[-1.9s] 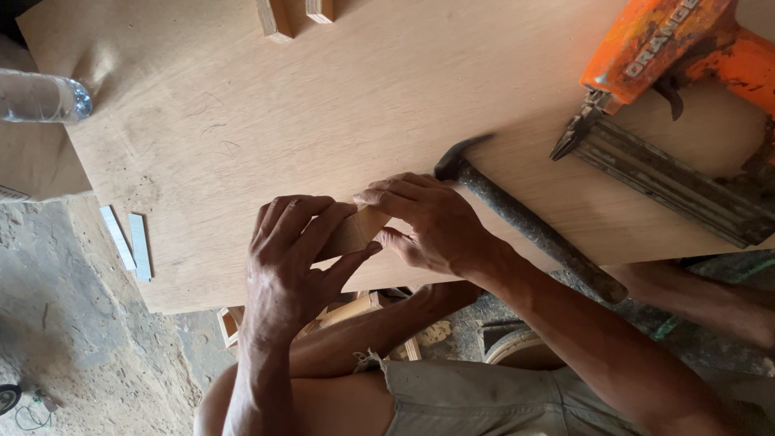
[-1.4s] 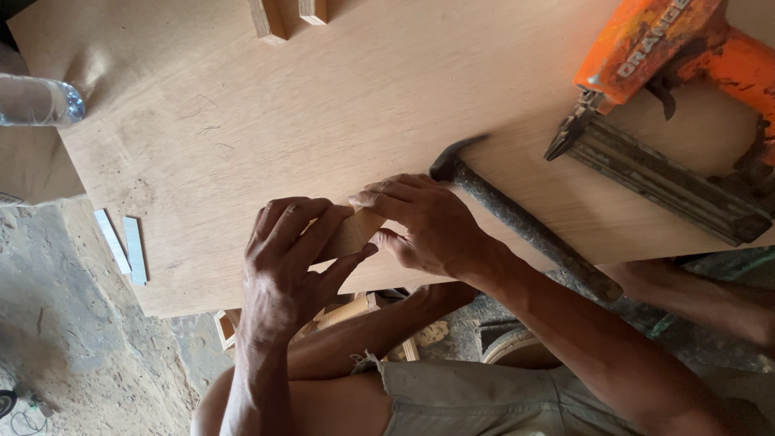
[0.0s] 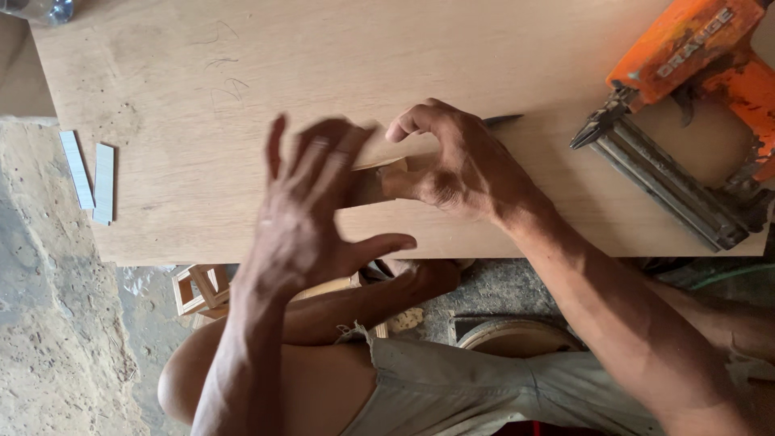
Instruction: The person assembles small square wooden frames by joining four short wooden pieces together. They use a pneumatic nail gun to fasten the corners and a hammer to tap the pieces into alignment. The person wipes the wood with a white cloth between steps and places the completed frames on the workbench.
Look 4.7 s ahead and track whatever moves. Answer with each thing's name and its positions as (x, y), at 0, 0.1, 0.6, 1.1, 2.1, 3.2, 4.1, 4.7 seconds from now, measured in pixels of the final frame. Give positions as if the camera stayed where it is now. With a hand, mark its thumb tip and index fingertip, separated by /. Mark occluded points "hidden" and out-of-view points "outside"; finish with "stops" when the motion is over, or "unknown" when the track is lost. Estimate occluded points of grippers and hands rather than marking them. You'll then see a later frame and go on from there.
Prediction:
orange pneumatic nail gun: (702, 79) (702, 79) (702, 79) (761, 48) (504, 58) (737, 6) (726, 27) (726, 27)
small wooden frame: (369, 184) (346, 188) (355, 183) (354, 191) (342, 182) (352, 207) (321, 180) (328, 167)
left hand: (402, 234)/(368, 137) (375, 200)/(313, 99) (366, 197)/(267, 121) (373, 199)/(266, 132) (349, 187)/(252, 131) (333, 225)/(270, 213) (338, 213)/(317, 162) (354, 185)/(340, 139)
right hand: (399, 185)/(394, 135) (381, 186)/(401, 140) (600, 76)/(611, 39) (701, 116)/(711, 56) (537, 149)/(497, 97) (743, 40)/(746, 33) (351, 206)/(326, 145) (361, 187)/(346, 149)

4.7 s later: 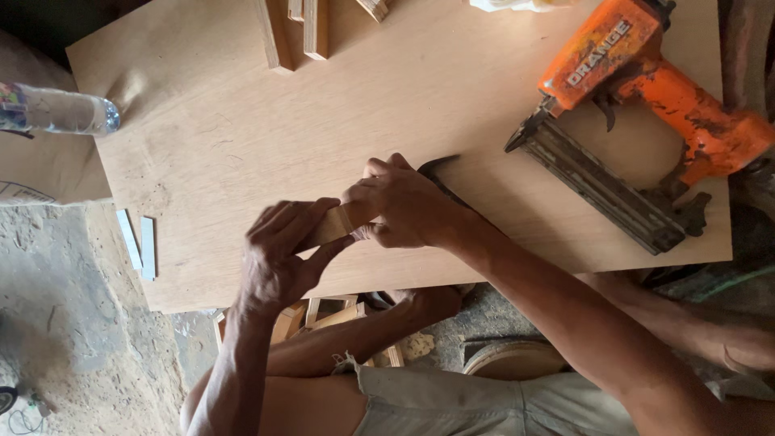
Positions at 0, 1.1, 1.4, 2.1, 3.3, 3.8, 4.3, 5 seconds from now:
left hand: (354, 238)/(336, 205) (350, 235)/(326, 202) (352, 236)/(329, 201) (355, 233)/(333, 200) (356, 235)/(330, 204) (356, 235)/(330, 206) (349, 233)/(331, 204) (322, 241)/(259, 244)
right hand: (365, 234)/(348, 206) (361, 230)/(343, 206) (362, 231)/(345, 206) (362, 228)/(348, 207) (372, 233)/(352, 212) (372, 233)/(352, 213) (341, 237)/(332, 175) (340, 235)/(360, 179)

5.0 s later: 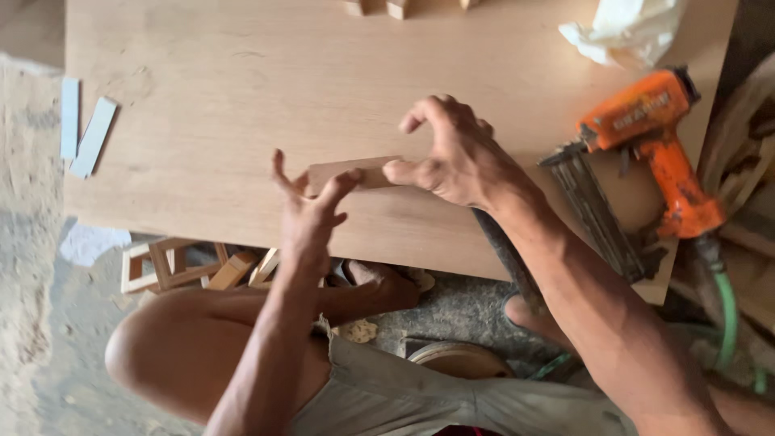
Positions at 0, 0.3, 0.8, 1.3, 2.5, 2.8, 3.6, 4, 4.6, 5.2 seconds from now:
orange pneumatic nail gun: (648, 136) (648, 136) (673, 116) (493, 87) (439, 78) outside (597, 108) stops
small wooden frame: (357, 174) (379, 175) (389, 160) (393, 154) (394, 152) (391, 156) (262, 377) stops
crumpled white glue bag: (627, 30) (627, 30) (627, 30) (627, 30) (627, 30) (627, 30) (627, 30) (627, 30) outside (421, 136)
short wooden piece: (397, 7) (397, 7) (397, 7) (397, 7) (397, 7) (397, 7) (397, 7) (397, 7) outside (363, 162)
left hand: (357, 175)/(268, 157) (365, 178)/(283, 171) (355, 173)/(283, 170) (352, 169)/(275, 170) (356, 176)/(276, 172) (343, 188)/(307, 159) (118, 317)/(141, 318) (104, 246)/(65, 245) (363, 6)/outside (324, 185)/(313, 152)
right hand: (388, 175)/(412, 132) (504, 128)/(521, 94) (685, 158)/(684, 129) (581, 130)/(578, 100) (573, 110)/(577, 67) (718, 4)/outside unknown

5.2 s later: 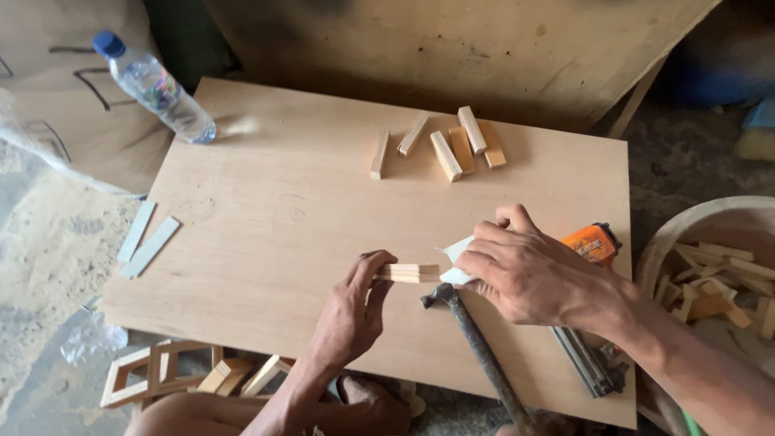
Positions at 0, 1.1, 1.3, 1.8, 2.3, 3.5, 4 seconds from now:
crumpled white glue bag: (461, 259) (492, 294) (522, 212) (537, 188) stops
short wooden piece: (408, 272) (376, 272) (370, 270) (425, 240) (351, 191) (496, 265) (477, 273)
short wooden piece: (379, 155) (379, 155) (379, 155) (379, 155) hidden (426, 306) (423, 299)
left hand: (388, 280)/(391, 255) (390, 283)/(399, 268) (385, 280)/(384, 263) (442, 279)/(427, 233) (388, 173)/(371, 173) (394, 304)/(433, 298) (411, 301)/(434, 291)
right hand: (469, 284)/(467, 278) (493, 289)/(499, 285) (521, 205)/(531, 200) (445, 241)/(439, 231) (395, 220)/(392, 211) (502, 266)/(482, 238) (485, 288)/(476, 257)

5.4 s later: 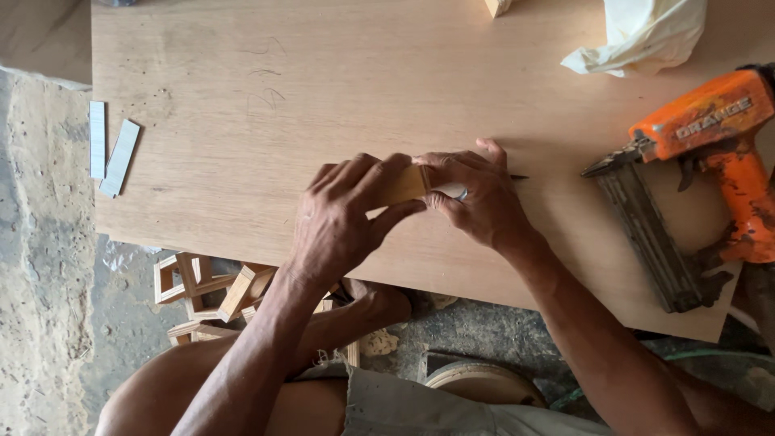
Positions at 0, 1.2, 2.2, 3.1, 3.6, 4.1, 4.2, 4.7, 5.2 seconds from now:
orange pneumatic nail gun: (714, 145) (714, 145) (714, 145) (702, 129) (617, 86) (382, 131) (374, 135) (348, 139) (618, 75)
short wooden piece: (446, 188) (444, 187) (449, 177) hidden hidden hidden hidden hidden (264, 311)
short wooden piece: (397, 187) (402, 183) (402, 179) (373, 186) (307, 217) (270, 231) (269, 232) (250, 244) (265, 316)
left hand: (423, 210)/(406, 157) (415, 203)/(406, 163) (391, 180)/(346, 129) (386, 179)/(335, 158) (382, 169)/(322, 146) (386, 157)/(318, 144) (386, 156)/(317, 143) (390, 158)/(315, 143) (338, 139)/(302, 126)
right hand: (426, 198)/(421, 166) (418, 200)/(414, 164) (402, 176)/(423, 151) (701, 181)/(720, 153) (666, 148)/(666, 116) (532, 133)/(494, 103) (532, 133)/(492, 102) (524, 126)/(492, 87) (710, 130)/(695, 101)

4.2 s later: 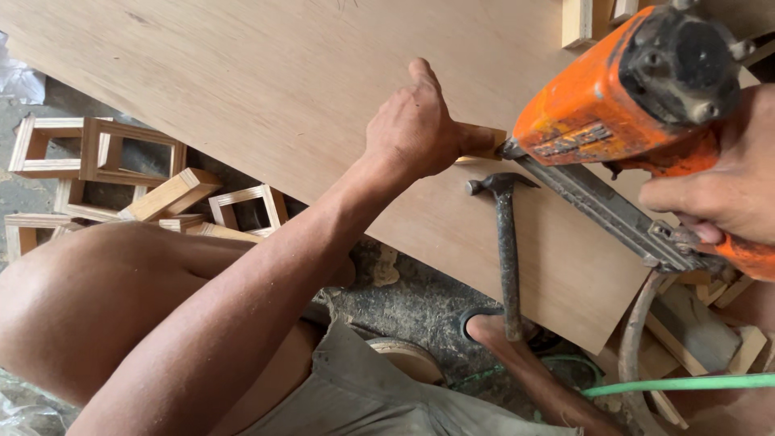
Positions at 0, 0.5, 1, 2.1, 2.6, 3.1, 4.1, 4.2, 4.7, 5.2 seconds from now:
orange pneumatic nail gun: (630, 125) (623, 114) (709, 191) (713, 302) stops
crumpled white glue bag: (682, 166) (682, 166) (682, 166) (664, 137) outside outside (662, 166) stops
short wooden piece: hidden hidden (479, 216) (479, 216) (479, 216) (479, 216) (479, 216) (479, 216) (542, 133) (586, 249)
short wooden piece: (476, 142) (465, 141) (425, 221) (425, 221) (425, 221) (425, 221) (425, 221) (425, 221) (474, 107) (597, 149)
short wooden piece: (576, 22) (576, 22) (576, 22) (571, 21) (650, 178) (623, 217) (592, 226) (617, 244) (713, 300) (538, 200)
left hand: (495, 140)/(421, 84) (500, 144)/(422, 83) (472, 97)/(420, 59) (597, 50)/(560, 58) (608, 176)/(632, 152) (572, 222)/(595, 194) (391, 247)/(431, 201) (321, 207)/(390, 204) (353, 150)/(403, 112) (470, 82)/(463, 73)
right hand: (649, 195)/(624, 155) (643, 186)/(625, 145) (671, 253)/(661, 231) (635, 151)/(638, 140) (737, 232)/(743, 220) (749, 275)/(740, 268) (630, 229)/(580, 205) (663, 240)/(606, 217) outside/(695, 270) (547, 213)/(552, 176)

